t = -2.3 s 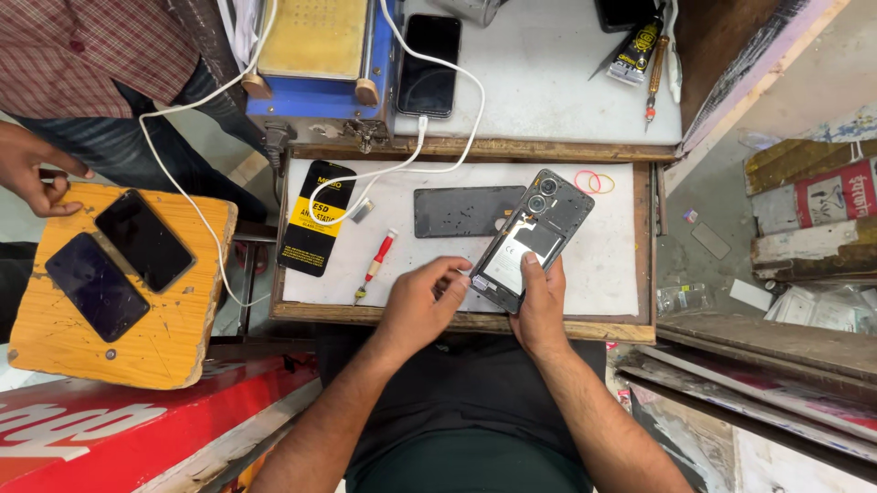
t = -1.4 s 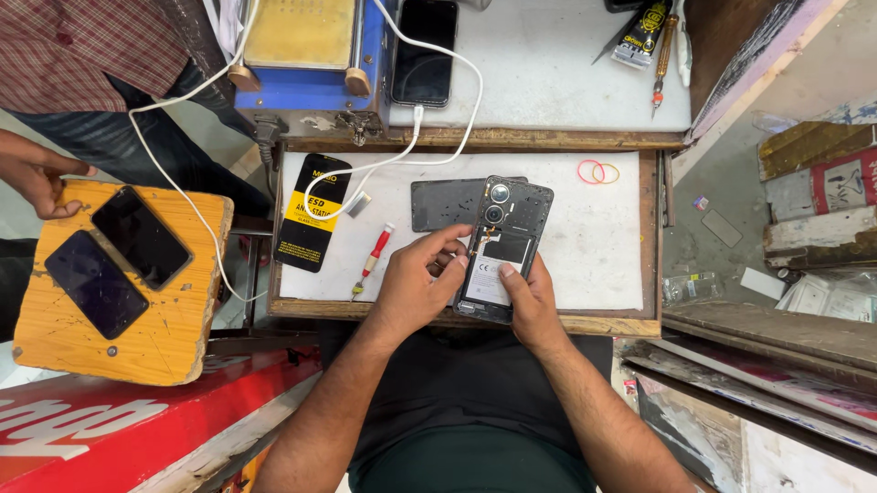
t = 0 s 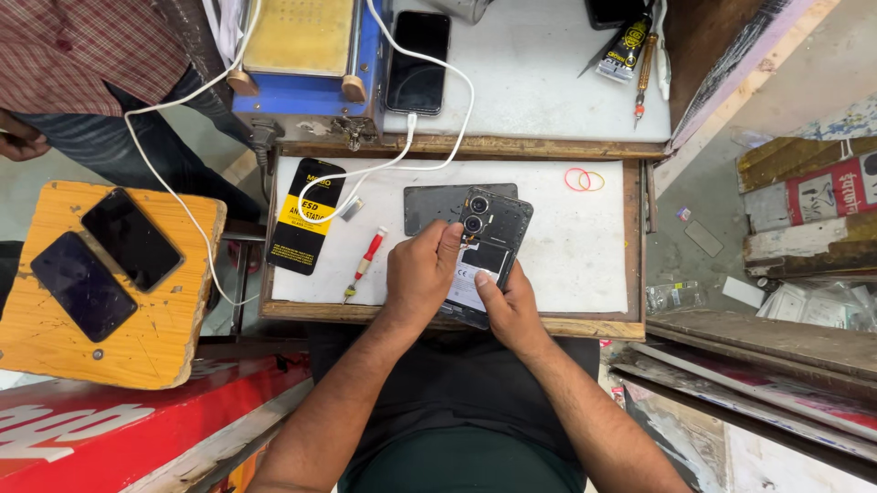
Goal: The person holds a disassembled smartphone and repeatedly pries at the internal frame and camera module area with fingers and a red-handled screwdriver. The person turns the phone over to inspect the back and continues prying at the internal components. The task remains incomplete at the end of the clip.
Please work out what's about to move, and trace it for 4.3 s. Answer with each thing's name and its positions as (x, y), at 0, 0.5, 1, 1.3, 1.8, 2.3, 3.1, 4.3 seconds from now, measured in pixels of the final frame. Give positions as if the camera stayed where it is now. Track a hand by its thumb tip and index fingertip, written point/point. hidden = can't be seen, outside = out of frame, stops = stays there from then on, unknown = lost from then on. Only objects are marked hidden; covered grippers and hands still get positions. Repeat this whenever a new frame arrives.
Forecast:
black smartphone with exposed internals: (482, 257) (481, 257) (479, 261) (480, 261) (467, 269) (458, 273) stops
left hand: (459, 227)/(450, 244) (454, 228)/(448, 244) (452, 226)/(449, 232) (456, 229)/(452, 227) (445, 209)/(445, 188) (477, 237)/(463, 207) (482, 221)/(470, 204) (475, 232)/(472, 209)
right hand: (481, 276)/(478, 255) (480, 277)/(478, 254) (479, 281)/(476, 257) (480, 279)/(477, 258) (470, 286)/(463, 266) (460, 292)/(459, 277) (463, 287)/(460, 267) (462, 286)/(457, 267)

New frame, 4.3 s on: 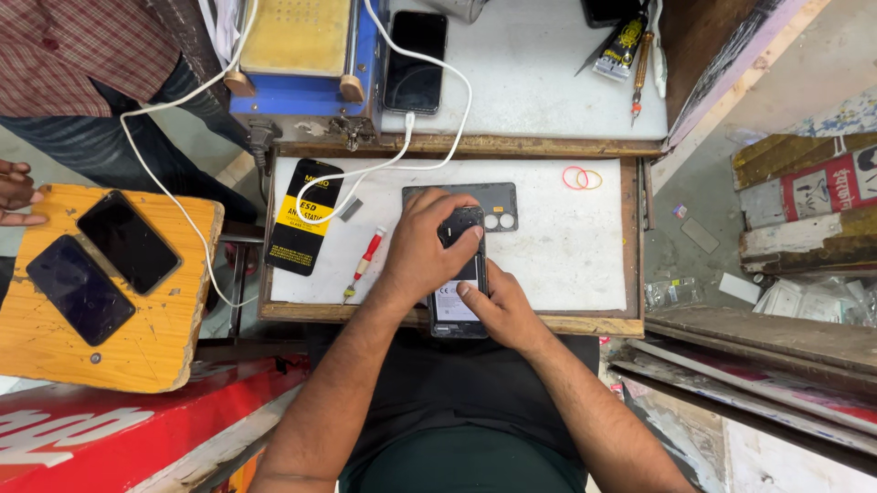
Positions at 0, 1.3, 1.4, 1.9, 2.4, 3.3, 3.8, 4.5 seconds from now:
black smartphone with exposed internals: (458, 271) (455, 274) (456, 274) (455, 274) (448, 281) (512, 259) (521, 251) (524, 248)
left hand: (474, 231)/(470, 208) (469, 205)/(459, 208) (472, 220)/(463, 208) (463, 207)/(457, 208) (433, 217)/(435, 217) (446, 221)/(444, 244) (451, 244)/(457, 228) (450, 245)/(459, 226)
right hand: (462, 285)/(456, 266) (458, 292)/(455, 277) (459, 290)/(455, 277) (457, 288)/(451, 272) (461, 288)/(449, 276) (507, 263)/(498, 227) (515, 255)/(504, 220) (520, 249)/(512, 216)

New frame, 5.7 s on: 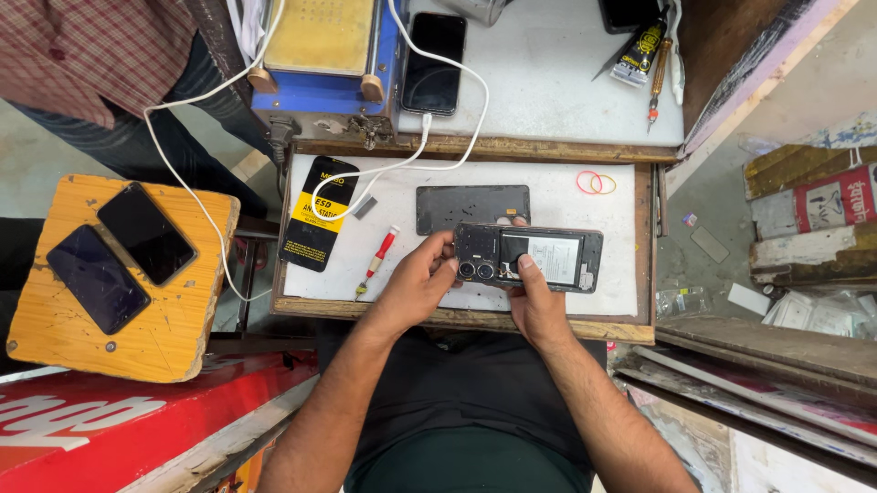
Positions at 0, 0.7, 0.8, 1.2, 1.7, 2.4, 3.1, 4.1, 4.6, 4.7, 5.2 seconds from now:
left hand: (460, 259)/(470, 242) (454, 240)/(456, 233) (448, 246)/(460, 222) (455, 226)/(458, 224) (455, 246)/(458, 235) (454, 251)/(462, 237) (450, 239)/(442, 242) (462, 261)/(465, 243) (461, 261)/(463, 260) (461, 264)/(468, 250) (460, 262)/(470, 246)

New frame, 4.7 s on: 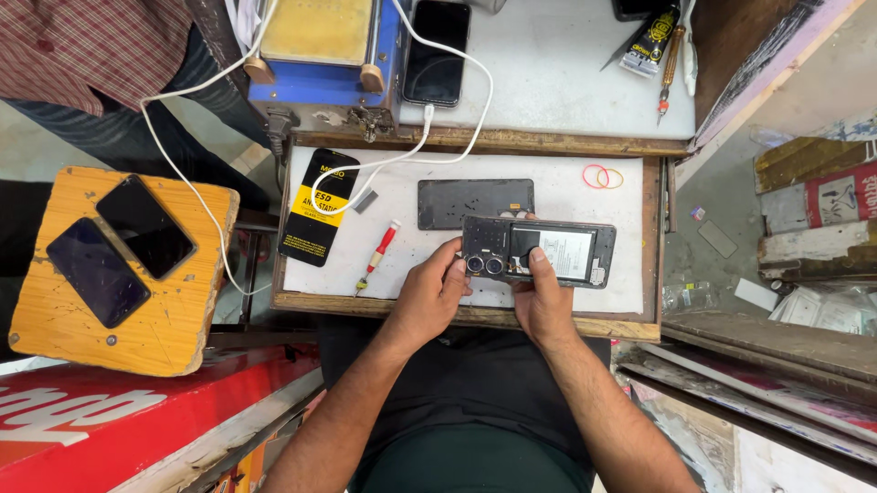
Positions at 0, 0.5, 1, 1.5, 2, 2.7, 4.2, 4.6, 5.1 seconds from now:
left hand: (464, 259)/(472, 245) (463, 257)/(473, 241) (467, 254)/(477, 246) (459, 263)/(451, 264) (488, 337)/(470, 333) (468, 268)/(479, 248) (461, 269)/(473, 248) (462, 271)/(471, 245) (463, 263)/(458, 259)

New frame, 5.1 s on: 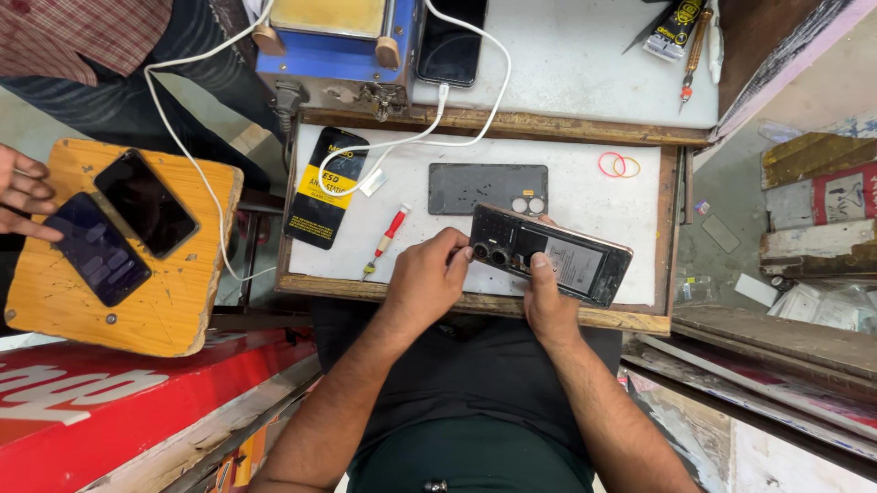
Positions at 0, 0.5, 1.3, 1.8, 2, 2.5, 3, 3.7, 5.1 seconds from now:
black smartphone with exposed internals: (548, 255) (551, 252) (562, 242) (546, 251) (544, 252) (540, 256) (545, 257) stops
left hand: (470, 251)/(465, 247) (472, 251)/(467, 252) (480, 244)/(486, 237) (472, 251)/(479, 244) (465, 248)/(478, 242) stops
right hand: (538, 257)/(543, 223) (537, 254)/(546, 221) (553, 245)/(553, 210) (536, 252)/(536, 219) (534, 254)/(536, 222) (528, 259)/(536, 224) (535, 260)/(541, 227) stops

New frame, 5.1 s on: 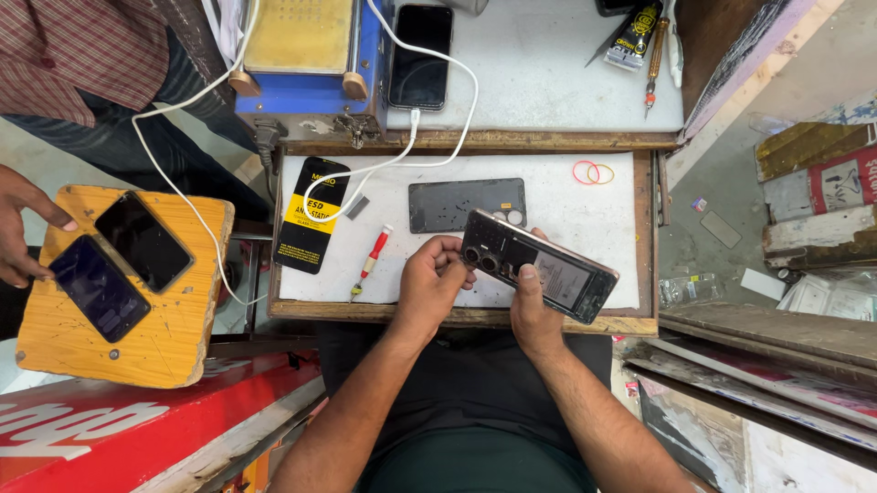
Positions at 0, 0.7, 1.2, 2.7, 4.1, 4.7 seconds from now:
black smartphone with exposed internals: (537, 266) (522, 280) (504, 287) (439, 224) (425, 236) (420, 236)
left hand: (464, 257)/(471, 250) (465, 260)/(462, 256) (458, 262)/(448, 264) (440, 256)/(430, 239) (458, 271)/(456, 253) (454, 270)/(450, 251)
right hand: (526, 269)/(534, 238) (503, 283)/(519, 248) (490, 290)/(499, 258) (489, 275)/(477, 237) (496, 263)/(481, 241) (502, 259)/(494, 242)

